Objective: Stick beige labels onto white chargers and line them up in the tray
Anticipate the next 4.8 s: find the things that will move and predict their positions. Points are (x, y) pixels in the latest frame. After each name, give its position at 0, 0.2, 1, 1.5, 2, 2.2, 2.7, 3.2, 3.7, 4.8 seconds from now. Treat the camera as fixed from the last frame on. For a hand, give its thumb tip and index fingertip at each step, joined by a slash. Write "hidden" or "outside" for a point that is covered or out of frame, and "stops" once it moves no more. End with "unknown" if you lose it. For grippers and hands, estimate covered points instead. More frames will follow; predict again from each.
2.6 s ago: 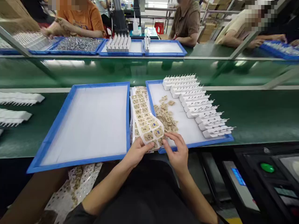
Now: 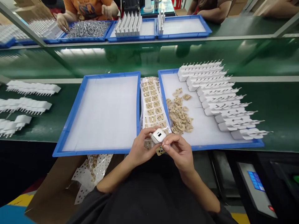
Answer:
white charger: (158, 136) (153, 134) (150, 133) (149, 133) (148, 133) (148, 133) (148, 136) (148, 136) (117, 118) hidden
beige label: (160, 151) (159, 144) (155, 135) (154, 134) (152, 135) (152, 134) (152, 139) (152, 138) (127, 117) hidden
left hand: (160, 145)/(156, 131) (154, 142)/(154, 127) (155, 139)/(153, 129) (154, 138)/(153, 129) (154, 139)/(151, 130) (153, 140)/(149, 130) (154, 141)/(150, 136) (154, 142)/(150, 135) (129, 122)/(124, 114) (104, 75)/(96, 70)
right hand: (165, 144)/(167, 145) (164, 139)/(166, 139) (160, 131)/(161, 131) (159, 130)/(160, 130) (156, 131)/(159, 128) (158, 132)/(156, 128) (156, 133)/(154, 132) (157, 134)/(155, 132) (184, 125)/(187, 119) (175, 127)/(173, 123)

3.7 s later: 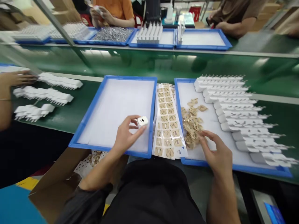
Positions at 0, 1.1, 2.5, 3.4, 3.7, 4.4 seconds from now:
white charger: (143, 122) hidden (114, 79) stops
white charger: hidden hidden hidden (197, 148) (184, 146) (183, 148)
beige label: hidden hidden (207, 156) (205, 169) (190, 166) (188, 150)
left hand: (144, 126)/(140, 117) (124, 77)/(117, 72) (209, 134)/(210, 123) (198, 156)/(194, 141) (186, 157)/(187, 140) (181, 153)/(188, 142)
right hand: (199, 137)/(202, 131) (189, 137)/(187, 133) (217, 155)/(215, 156) (212, 165)/(213, 165) (196, 161)/(197, 161) (195, 147)/(195, 146)

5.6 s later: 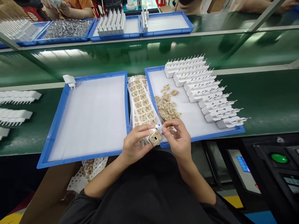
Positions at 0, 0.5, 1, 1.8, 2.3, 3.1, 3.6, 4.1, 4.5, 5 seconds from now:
white charger: (153, 137) (153, 136) (151, 134) (148, 136) (149, 138) (53, 146) (43, 151) (43, 155) (44, 157) (44, 157)
left hand: (154, 140)/(154, 132) (154, 138)/(156, 137) (153, 141)/(151, 128) (148, 138)/(151, 135) (150, 141)/(151, 135) (64, 142)/(57, 140) (48, 147)/(46, 145) (52, 148)/(40, 145) (141, 139)/(144, 129) (157, 136)/(160, 125)
right hand: (164, 129)/(164, 125) (158, 134)/(159, 132) (160, 138)/(158, 141) (153, 133)/(153, 132) (155, 133)/(152, 132) unknown

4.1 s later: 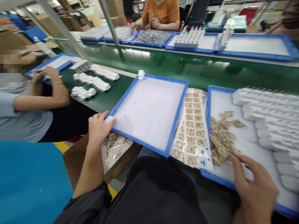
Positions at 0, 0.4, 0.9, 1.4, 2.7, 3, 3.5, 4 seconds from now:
sheet of beige labels: (193, 129) (194, 126) (197, 125) (196, 125) (203, 126) stops
white charger: hidden hidden hidden hidden (208, 157) (198, 153) (199, 157) (199, 156)
beige label: hidden hidden hidden hidden (215, 183) (200, 174) (203, 159) (202, 158)
left hand: (116, 119)/(110, 112) (186, 153)/(191, 145) (200, 161)/(208, 151) (196, 155)/(208, 151) (209, 165)/(205, 149) (199, 163)/(201, 147) (194, 160)/(203, 150) (194, 161)/(203, 150)
right hand: (233, 159)/(234, 155) (198, 158)/(199, 150) (211, 163)/(210, 156) (216, 170)/(215, 170) (225, 180)/(224, 181) (209, 169)/(208, 170) (212, 156)/(211, 157) (210, 156)/(210, 157)

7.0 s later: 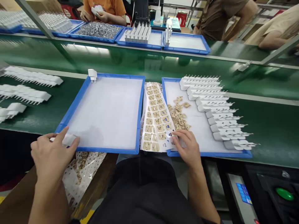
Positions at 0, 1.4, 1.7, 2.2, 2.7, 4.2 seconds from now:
sheet of beige labels: (156, 118) (163, 116) (163, 114) (164, 118) stops
white charger: hidden hidden hidden hidden (185, 85) (170, 92)
white charger: hidden hidden hidden hidden (186, 82) (169, 88)
beige label: hidden (204, 141) (201, 139) (198, 138) (196, 137) (194, 138)
right hand: (174, 136)/(172, 132) (210, 143)/(209, 141) (206, 142)/(205, 140) (204, 142)/(202, 141) (202, 139)/(200, 138) (199, 139)/(196, 138)

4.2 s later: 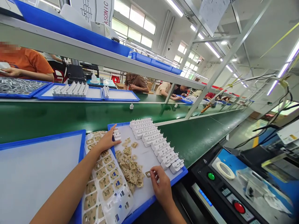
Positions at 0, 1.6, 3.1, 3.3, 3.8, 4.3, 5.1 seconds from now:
white charger: (117, 136) (109, 157) (147, 156) (145, 159) (132, 171) (106, 215) (102, 217)
white charger: (116, 132) (108, 153) (146, 152) (145, 154) (145, 160) stops
beige label: (149, 174) (147, 175) (154, 181) (153, 180) (152, 178) outside (103, 219)
left hand: (121, 140)/(117, 126) outside (150, 163)/(149, 148) (143, 168)/(149, 151) (138, 178)/(135, 166) outside/(104, 198) outside/(97, 212)
right hand: (152, 171)/(150, 173) (150, 173)/(149, 172) (158, 177)/(157, 177) (157, 177)/(156, 176) (157, 175)/(156, 174) outside (111, 205)/(112, 204)

